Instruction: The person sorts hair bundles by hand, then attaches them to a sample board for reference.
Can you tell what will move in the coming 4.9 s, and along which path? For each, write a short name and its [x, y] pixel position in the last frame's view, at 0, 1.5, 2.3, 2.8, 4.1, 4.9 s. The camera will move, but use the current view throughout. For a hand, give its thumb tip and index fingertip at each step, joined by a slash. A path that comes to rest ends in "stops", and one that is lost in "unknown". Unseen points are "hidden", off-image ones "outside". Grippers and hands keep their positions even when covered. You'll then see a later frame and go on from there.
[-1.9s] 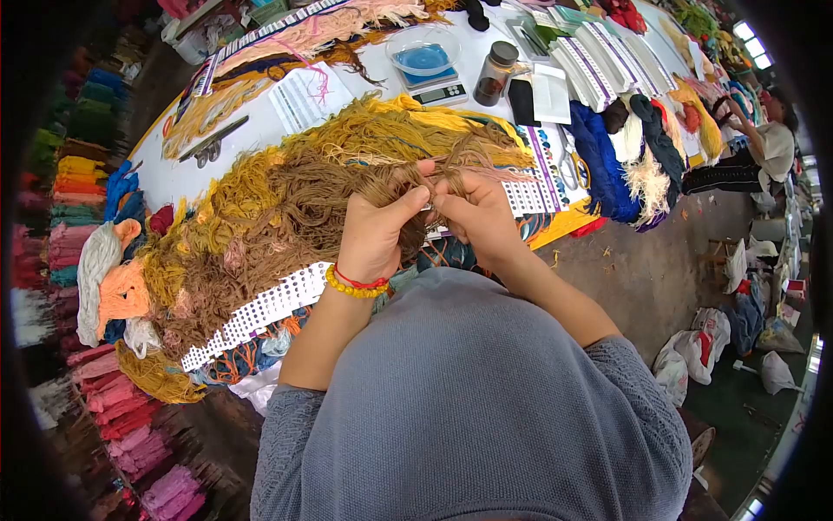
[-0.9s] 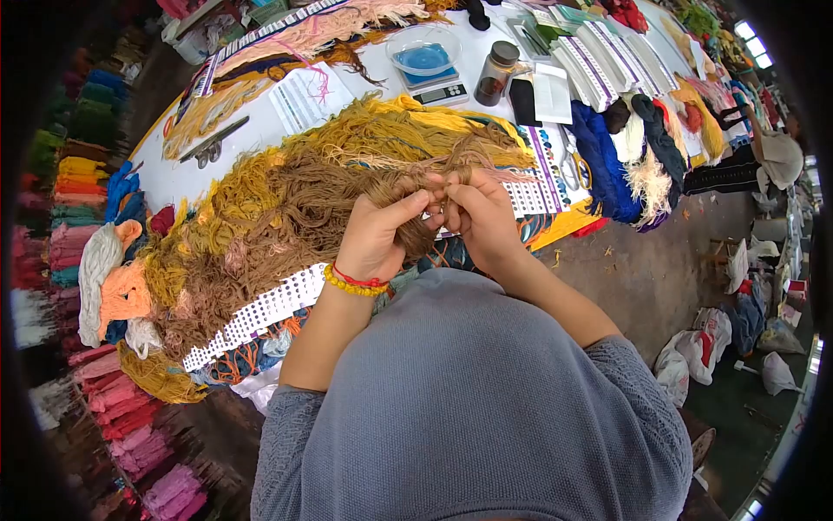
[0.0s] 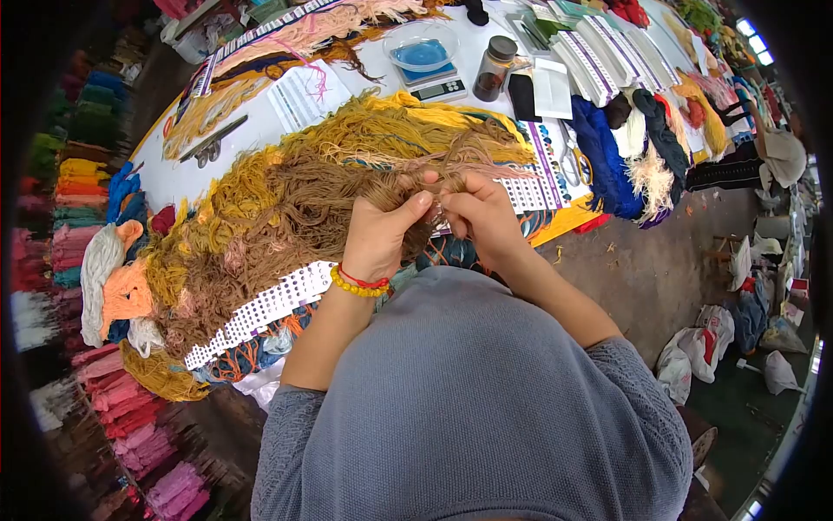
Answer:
large brown thread bundle: [335, 199] [339, 167] [385, 185] [384, 181] [382, 181] [368, 162]
thin brown thread strand: hidden [591, 143] [541, 160] [539, 166] [527, 174] hidden
left hand: [429, 192]/[431, 177] [394, 160]/[401, 162] [484, 192]/[486, 193] [469, 192]/[459, 195] [440, 193]/[447, 200] [446, 153]/[462, 160]
right hand: [443, 198]/[442, 201] [560, 156]/[558, 155] [486, 199]/[496, 188] [489, 192]/[495, 185] [482, 198]/[485, 182] [451, 174]/[448, 172]

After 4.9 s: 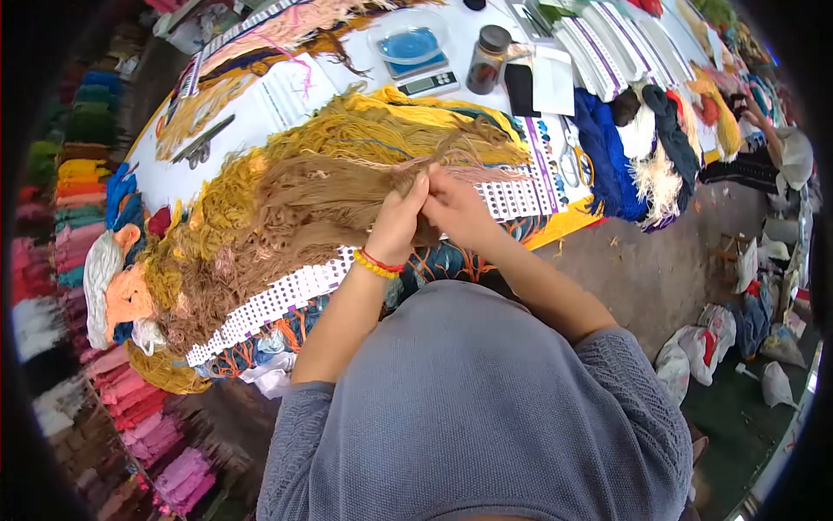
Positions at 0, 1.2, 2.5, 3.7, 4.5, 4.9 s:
large brown thread bundle: [332, 189] [271, 249] [271, 247] [276, 241] stops
left hand: [413, 177]/[434, 181] [363, 234]/[368, 188] [369, 237]/[368, 194] [353, 217]/[376, 201] [356, 219]/[380, 218] [350, 221]/[386, 211]
right hand: [422, 196]/[421, 193] [401, 242]/[397, 237] [401, 242]/[395, 245] [393, 244]/[395, 244] [394, 237]/[385, 244] [387, 233]/[381, 231]

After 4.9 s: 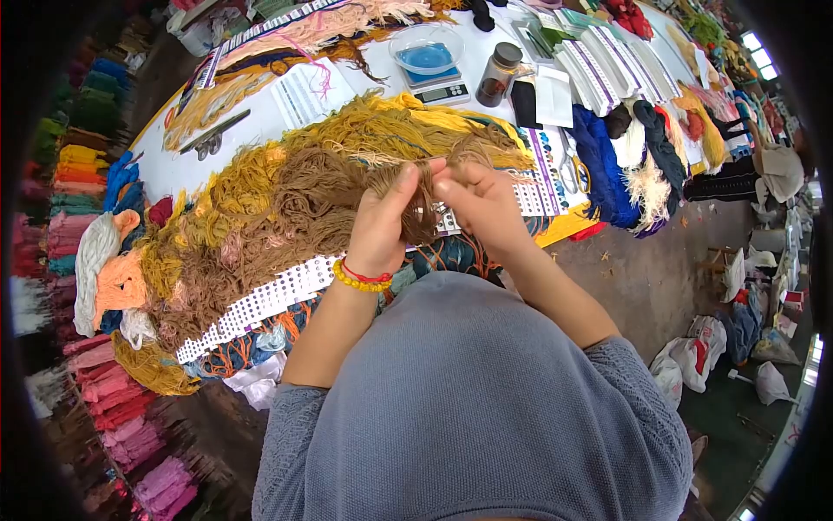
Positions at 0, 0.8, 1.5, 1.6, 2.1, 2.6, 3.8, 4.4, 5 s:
large brown thread bundle: [325, 182] [327, 182] [323, 184] [325, 183] [326, 180] [331, 171] [269, 198] [392, 181] [397, 186]
thin brown thread strand: hidden hidden hidden hidden [457, 159] [461, 151] [626, 169] [545, 167] [546, 170]
left hand: [414, 167]/[440, 168] [426, 181]/[431, 164] [425, 186]/[432, 168] [428, 187]/[433, 171] [426, 187]/[435, 170] [421, 177]/[436, 160] [246, 153]/[256, 152] [491, 193]/[494, 198] [490, 193]/[493, 197]
right hand: [442, 185]/[433, 186] [439, 189]/[436, 190] [436, 192]/[435, 190] [436, 190]/[438, 187] [452, 173]/[449, 174] [454, 179]/[458, 183] [656, 143]/[656, 143] [497, 190]/[498, 188] [496, 189]/[499, 185]

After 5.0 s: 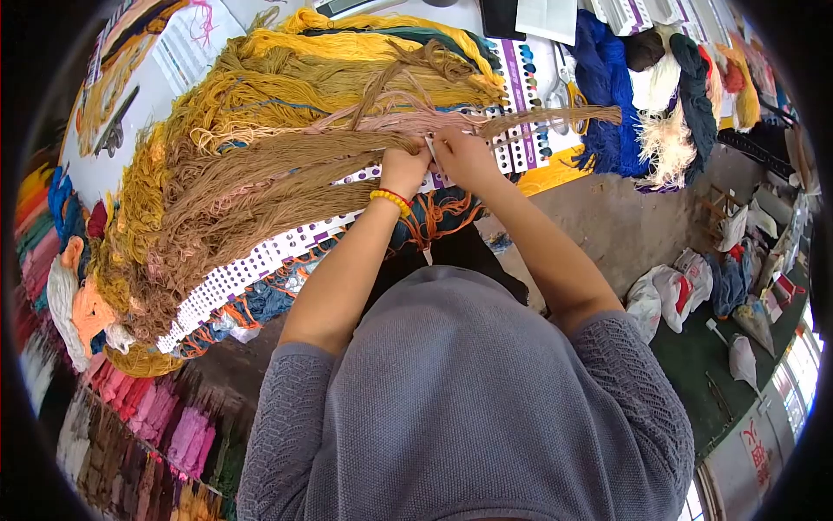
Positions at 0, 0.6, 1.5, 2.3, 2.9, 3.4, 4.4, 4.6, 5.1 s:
large brown thread bundle: [293, 163] [283, 165] [285, 160] [165, 220] [143, 367] [152, 371] [166, 388] [166, 392] [168, 382]
left hand: [429, 148]/[435, 153] [415, 154]/[400, 156] [403, 149]/[419, 153] [197, 199]/[231, 193] [146, 362]/[194, 326] [207, 393]/[179, 311] [173, 386]/[253, 354] [171, 391]/[252, 363] [178, 368]/[245, 347]
right hand: [437, 147]/[442, 137] [441, 155]/[449, 141] [431, 163]/[439, 141] [361, 182]/[367, 161] [238, 349]/[233, 337] [247, 363]/[247, 356] [252, 397]/[239, 369] [259, 399]/[251, 380] [314, 389]/[279, 385]

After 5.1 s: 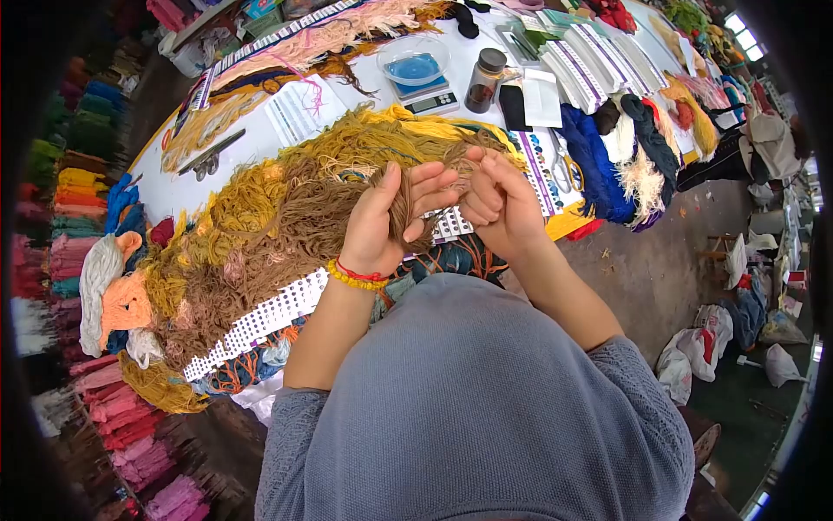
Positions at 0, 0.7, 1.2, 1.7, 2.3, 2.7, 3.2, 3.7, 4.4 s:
left hand: [389, 164]/[437, 167] [402, 170]/[449, 169] [416, 171]/[451, 166] [422, 178]/[452, 169] [397, 165]/[439, 168] [411, 181]/[426, 171] [415, 183]/[421, 171] [423, 187]/[426, 170] [425, 190]/[433, 173]
right hand: [488, 159]/[470, 158] [426, 195]/[426, 201] [437, 193]/[437, 198] [438, 196]/[436, 197] [432, 208]/[427, 203] [437, 194]/[432, 195] [432, 197]/[431, 201] [440, 194]/[436, 197] [457, 188]/[456, 197]

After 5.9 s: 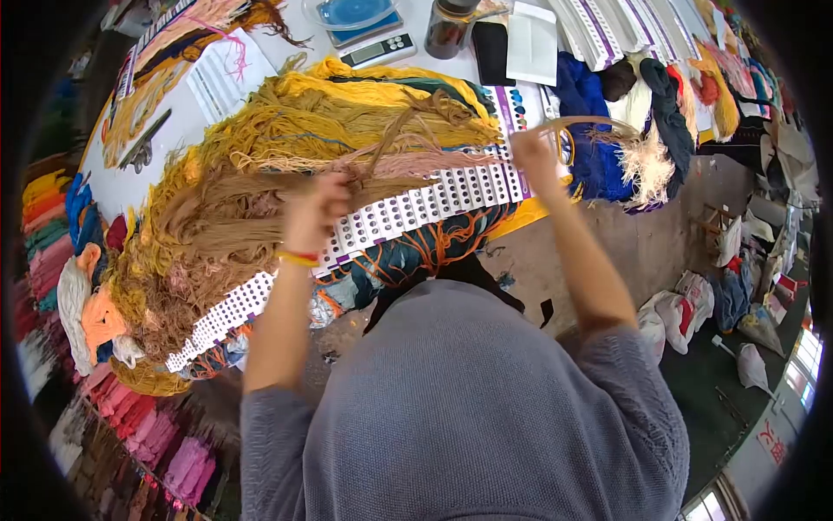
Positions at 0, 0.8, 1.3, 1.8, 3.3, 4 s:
large brown thread bundle: [247, 204] [326, 180] [318, 178] [321, 175] [267, 201] [197, 308]
thin brown thread strand: [570, 121] [525, 130] [534, 153] [527, 153] [425, 179] hidden
left hand: [325, 186]/[335, 181] [445, 177]/[449, 182] [428, 177]/[418, 177] [445, 179]/[443, 183] [350, 189]/[364, 200] [259, 290]/[284, 276]
right hand: [522, 142]/[519, 144] [458, 180]/[463, 173] [457, 180]/[463, 169] [457, 180]/[462, 171] [445, 186]/[447, 178] [321, 288]/[320, 289]

